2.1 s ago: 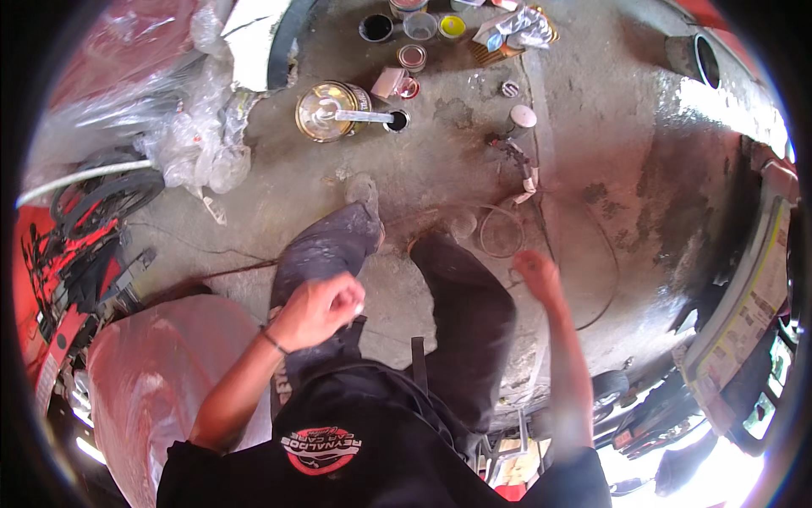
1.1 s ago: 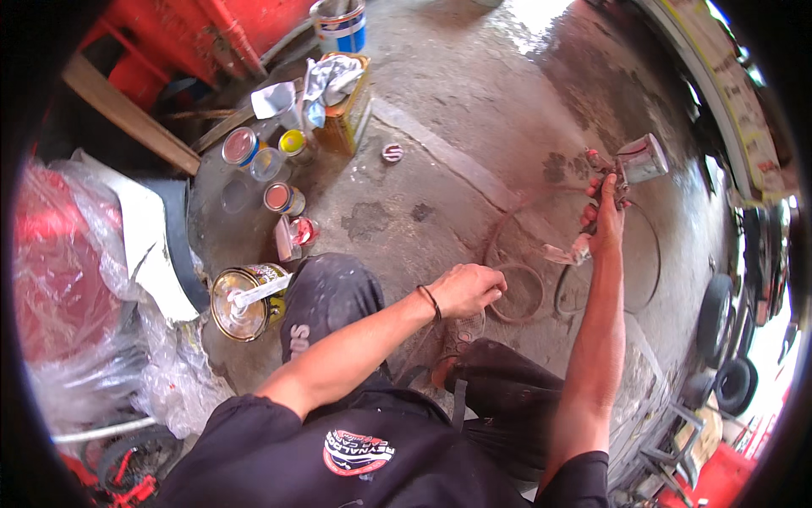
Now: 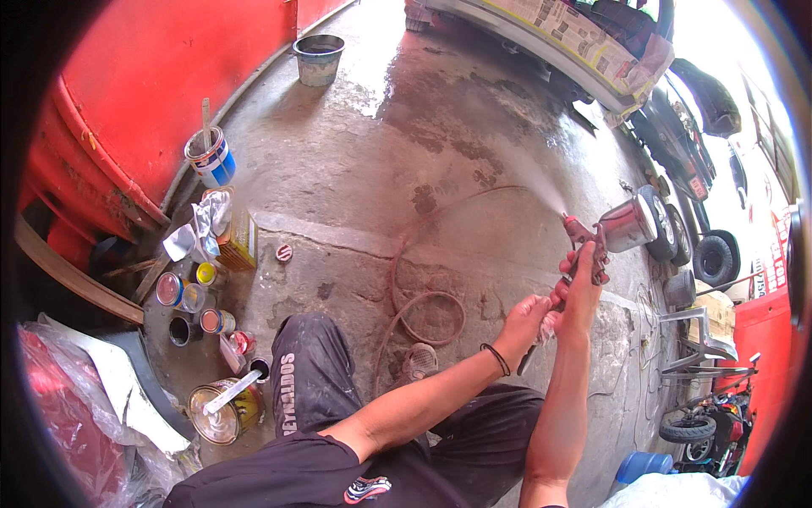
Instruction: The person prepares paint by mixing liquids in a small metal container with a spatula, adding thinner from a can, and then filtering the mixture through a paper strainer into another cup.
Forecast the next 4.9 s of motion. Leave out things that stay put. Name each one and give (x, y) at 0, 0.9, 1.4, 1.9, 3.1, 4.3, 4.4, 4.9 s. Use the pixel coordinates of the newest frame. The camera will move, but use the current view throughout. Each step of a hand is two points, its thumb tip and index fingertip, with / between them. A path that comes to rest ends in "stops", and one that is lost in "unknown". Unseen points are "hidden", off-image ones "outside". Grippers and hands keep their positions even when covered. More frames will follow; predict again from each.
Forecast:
paint spray gun with metal cup: (596, 239) (595, 295) (578, 245) (503, 237) (364, 299) (325, 343) stops
left hand: (548, 299)/(553, 307) (597, 285)/(600, 282) (613, 209)/(657, 197) (524, 189)/(559, 176) (337, 286)/(323, 257) (253, 419)/(202, 381) stops
right hand: (587, 244)/(568, 254) (581, 267)/(566, 271) (562, 253)/(542, 270) (480, 261)/(477, 245) (371, 315)/(358, 305) (281, 310)/(271, 299) (271, 335)/(257, 323) (216, 291)/(208, 283)

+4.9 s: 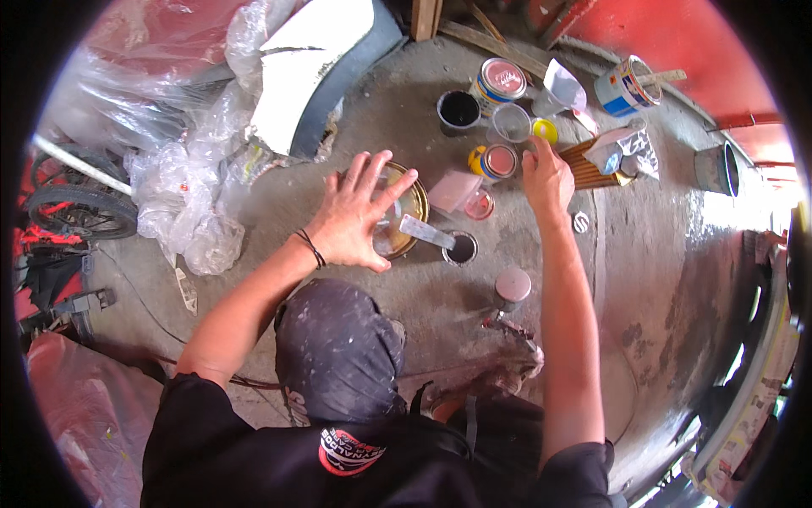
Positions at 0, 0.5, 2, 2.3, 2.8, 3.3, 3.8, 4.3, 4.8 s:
clear plastic mixing cup: (510, 123) (539, 140) (516, 228) stops
long metal spatula: (428, 232) (428, 232) (420, 229) (422, 229) (512, 265) (592, 306) (619, 266) stops
small metal can of dark paint: (459, 248) (459, 248) (459, 248) (459, 248) (462, 257) (487, 268) (526, 231) (531, 219) (514, 217)
left hand: (376, 260)/(413, 173) (376, 265)/(411, 173) (374, 254)/(406, 166) (426, 293)/(401, 274) (470, 262)/(447, 238) (462, 271)/(461, 224) (487, 229)/(514, 189) (495, 225)/(515, 183) (479, 224)/(500, 181)
right hand: (529, 156)/(533, 139) (541, 170)/(541, 160) (434, 229)/(433, 197) (429, 234)/(438, 215) (499, 264)/(496, 257) (552, 284)/(549, 269) (583, 254)/(580, 240) (588, 245)/(582, 232) (598, 250)/(590, 239)

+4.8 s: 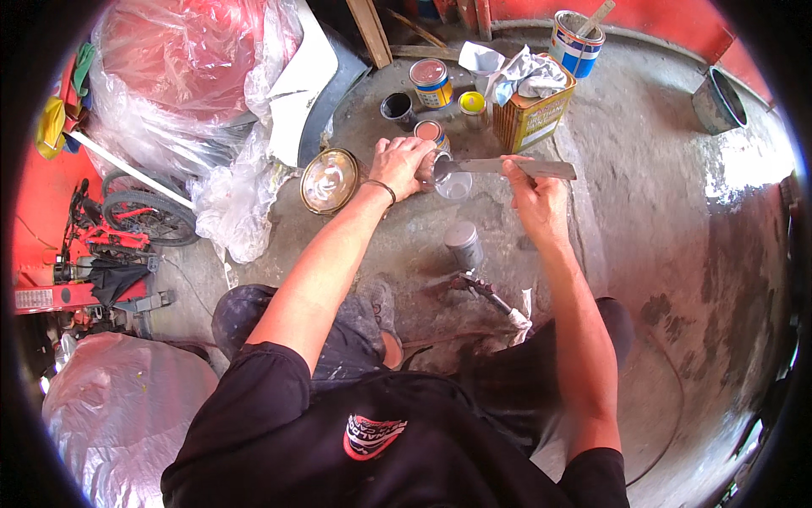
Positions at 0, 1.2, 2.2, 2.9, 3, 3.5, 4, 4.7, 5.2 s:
long metal spatula: (514, 166) (516, 179) (522, 182) (518, 183) (519, 184) (509, 189) (519, 180) (502, 181) (484, 183)
small metal can of dark paint: (436, 168) (443, 167) (443, 166) (443, 167) (444, 168) (440, 165) (439, 166) (439, 165) (392, 92)
left hand: (426, 187)/(431, 147) (424, 179)/(443, 145) (421, 175)/(445, 143) (421, 179)/(443, 147) (421, 177)/(443, 147) (418, 175)/(439, 143) (413, 176)/(439, 145) (418, 182)/(434, 147) (402, 123)/(397, 82)
right hand: (505, 166)/(504, 164) (517, 175)/(518, 177) (521, 179)/(521, 176) (520, 183)/(519, 180) (519, 184)/(517, 180) (510, 191)/(508, 185) (520, 179)/(519, 176) (497, 182)/(498, 174) (484, 186)/(484, 180)

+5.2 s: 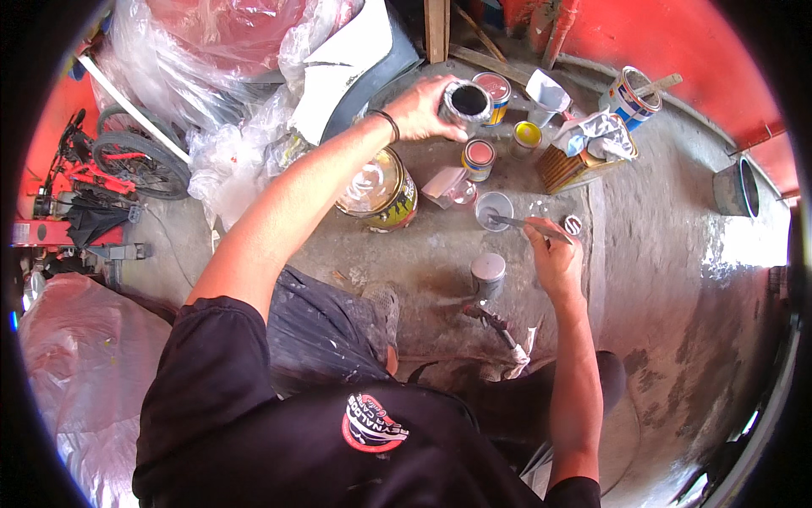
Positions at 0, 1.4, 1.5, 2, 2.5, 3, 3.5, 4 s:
clear plastic mixing cup: (494, 211) (534, 231) (588, 257) (618, 384) (617, 324) (619, 319) (612, 318) (600, 289)
long metal spatula: (530, 227) (573, 239) (631, 270) (645, 427) (655, 350) (657, 343) (652, 339) (638, 304)
small metal can of dark paint: (466, 105) (395, 136) stops
small round paint-streaked lid: (572, 225) (572, 225) (572, 225) (515, 188) (452, 154) (391, 127) stops
large round paint can with gold lid: (377, 189) (377, 189) (377, 189) (377, 189) (377, 189) (377, 189) (377, 189) (345, 173)
left hand: (462, 140)/(468, 93) (418, 134)/(440, 107) (473, 182)/(498, 164) (567, 231)/(585, 230) (498, 212)/(511, 194) (384, 140)/(376, 132) (402, 195)/(397, 132) (352, 164)/(335, 116)
right hand: (531, 231)/(531, 224) (559, 236)/(558, 227) (612, 266)/(610, 258) (634, 405)/(637, 396) (637, 340)/(637, 331) (639, 334)/(639, 326) (635, 330)/(635, 323) (624, 299)/(623, 292)

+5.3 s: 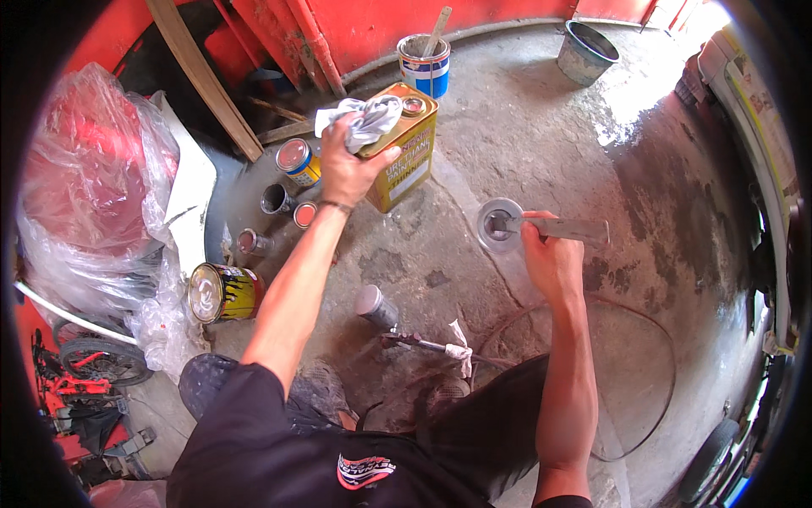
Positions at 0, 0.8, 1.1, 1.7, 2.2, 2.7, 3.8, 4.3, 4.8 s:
clear plastic mixing cup: (500, 225) (339, 235) (328, 265) (347, 267) (356, 264) (357, 259) (409, 224) (447, 296) (412, 251)
long metal spatula: (552, 227) (379, 219) (357, 242) (364, 242) (378, 232) (384, 223) (462, 210) (524, 316) (508, 261)
rectangular yellow thinner can with rag on top: (397, 146) (262, 337) (260, 347) (273, 340) (279, 327) (278, 330) (182, 161) (232, 186) (231, 186)
left hand: (396, 152)/(363, 116) (254, 315)/(240, 247) (262, 315)/(243, 243) (295, 284)/(300, 241) (307, 278)/(313, 232) (304, 281)/(309, 233) (180, 151)/(147, 136) (228, 191)/(205, 182) (267, 169)/(267, 156)
right hand: (528, 226)/(527, 219) (363, 224)/(360, 215) (345, 253)/(344, 247) (361, 258)/(373, 256) (370, 254)/(377, 256) (371, 247)/(375, 245) (436, 219)/(433, 218) (482, 300)/(481, 288) (452, 258)/(455, 249)

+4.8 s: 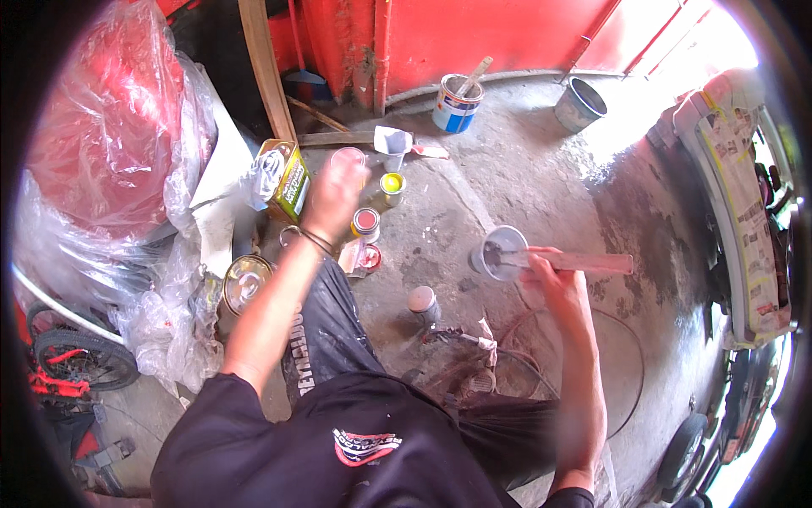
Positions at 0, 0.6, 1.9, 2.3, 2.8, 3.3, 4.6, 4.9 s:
clear plastic mixing cup: (501, 254) (476, 283) (460, 288) (461, 293) (473, 294) (484, 303) (486, 291) (477, 288)
long metal spatula: (567, 262) (537, 294) (516, 282) (505, 288) (526, 298) (534, 314) (544, 293) (524, 297)
left hand: (362, 172)/(357, 159) (450, 259)/(471, 270) (442, 267)/(461, 278) (444, 266)/(464, 280) (469, 273)/(490, 285) (480, 280)/(497, 293) (467, 267)/(488, 278) (457, 265)/(477, 277)
right hand: (535, 259)/(530, 254) (528, 286)/(525, 285) (494, 286)/(494, 274) (491, 291)/(492, 280) (510, 304)/(514, 294) (517, 316)/(524, 307) (516, 289)/(518, 279) (504, 295)/(505, 283)

